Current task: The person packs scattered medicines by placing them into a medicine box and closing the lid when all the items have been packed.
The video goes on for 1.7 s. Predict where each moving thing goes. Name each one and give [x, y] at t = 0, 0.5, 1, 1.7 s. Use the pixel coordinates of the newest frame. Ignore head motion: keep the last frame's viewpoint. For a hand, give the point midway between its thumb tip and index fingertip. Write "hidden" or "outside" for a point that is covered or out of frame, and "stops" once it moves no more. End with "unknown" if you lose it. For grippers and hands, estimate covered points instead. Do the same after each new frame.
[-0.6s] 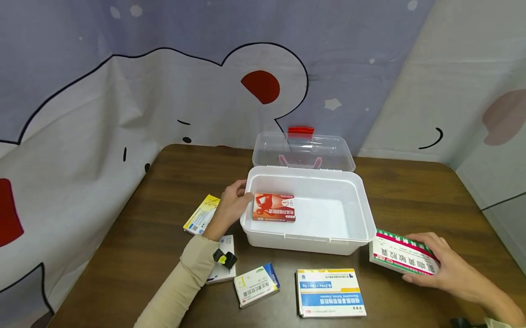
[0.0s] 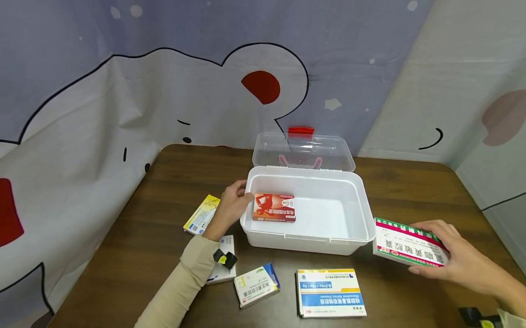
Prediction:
white medicine carton with green and red stripes: [410, 244] [411, 222] [375, 194] hidden
right hand: [408, 246] [407, 227] [374, 201] unknown

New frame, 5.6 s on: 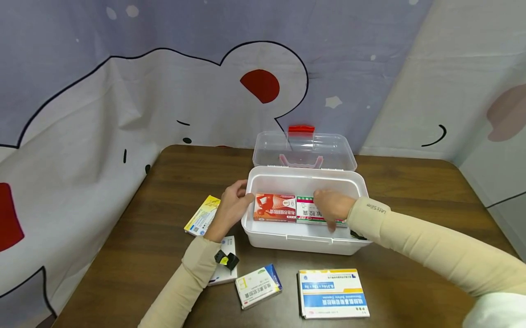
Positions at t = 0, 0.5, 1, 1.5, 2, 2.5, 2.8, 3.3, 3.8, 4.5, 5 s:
large white medicine carton with blue and yellow bands: [333, 293] [333, 293] [333, 293] [333, 293] [333, 293] [333, 293] [333, 293] [333, 295] [334, 294] [341, 283] [346, 283]
right hand: [325, 216] [325, 216] [325, 211] [328, 209] [352, 223] [355, 269] [348, 287] [341, 289] [338, 289] [347, 281] [352, 280]

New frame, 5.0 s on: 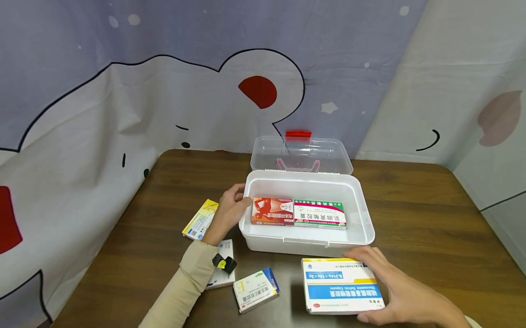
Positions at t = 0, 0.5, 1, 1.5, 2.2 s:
large white medicine carton with blue and yellow bands: [343, 285] [347, 280] [350, 263] [346, 227] hidden
right hand: [349, 281] [353, 276] [358, 263] [353, 229] unknown

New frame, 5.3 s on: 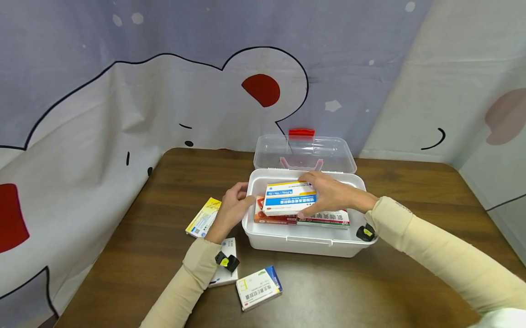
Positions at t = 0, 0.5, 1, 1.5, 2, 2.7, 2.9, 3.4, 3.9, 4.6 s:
large white medicine carton with blue and yellow bands: [292, 198] [297, 191] [311, 193] [322, 201] [323, 205] [323, 208] stops
right hand: [297, 196] [304, 191] [318, 190] [328, 199] [327, 204] [330, 212] [329, 213] [331, 213] [329, 209] [325, 213]

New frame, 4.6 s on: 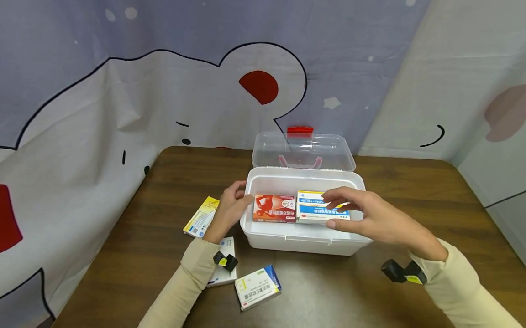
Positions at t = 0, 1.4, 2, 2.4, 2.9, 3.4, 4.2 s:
left hand: [251, 189] [252, 188] [251, 188] [246, 192] [252, 235] [261, 270] [259, 281]
right hand: [325, 212] [360, 194] stops

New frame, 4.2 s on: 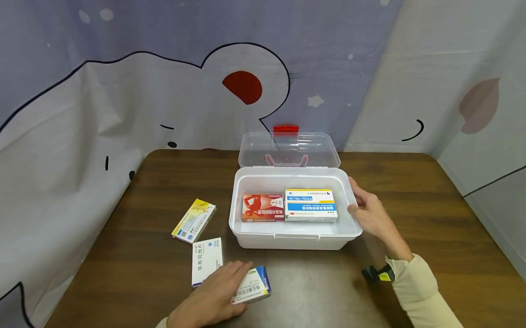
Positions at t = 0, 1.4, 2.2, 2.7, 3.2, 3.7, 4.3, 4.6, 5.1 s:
small white vitamin E carton with blue end: [249, 286] [252, 278] [250, 275] [246, 272] [244, 270] [250, 269] [254, 222] [258, 210] [259, 208]
left hand: [250, 281] [251, 279] [251, 277] [247, 273] [245, 271] [250, 270] [253, 225] [256, 212] [257, 209]

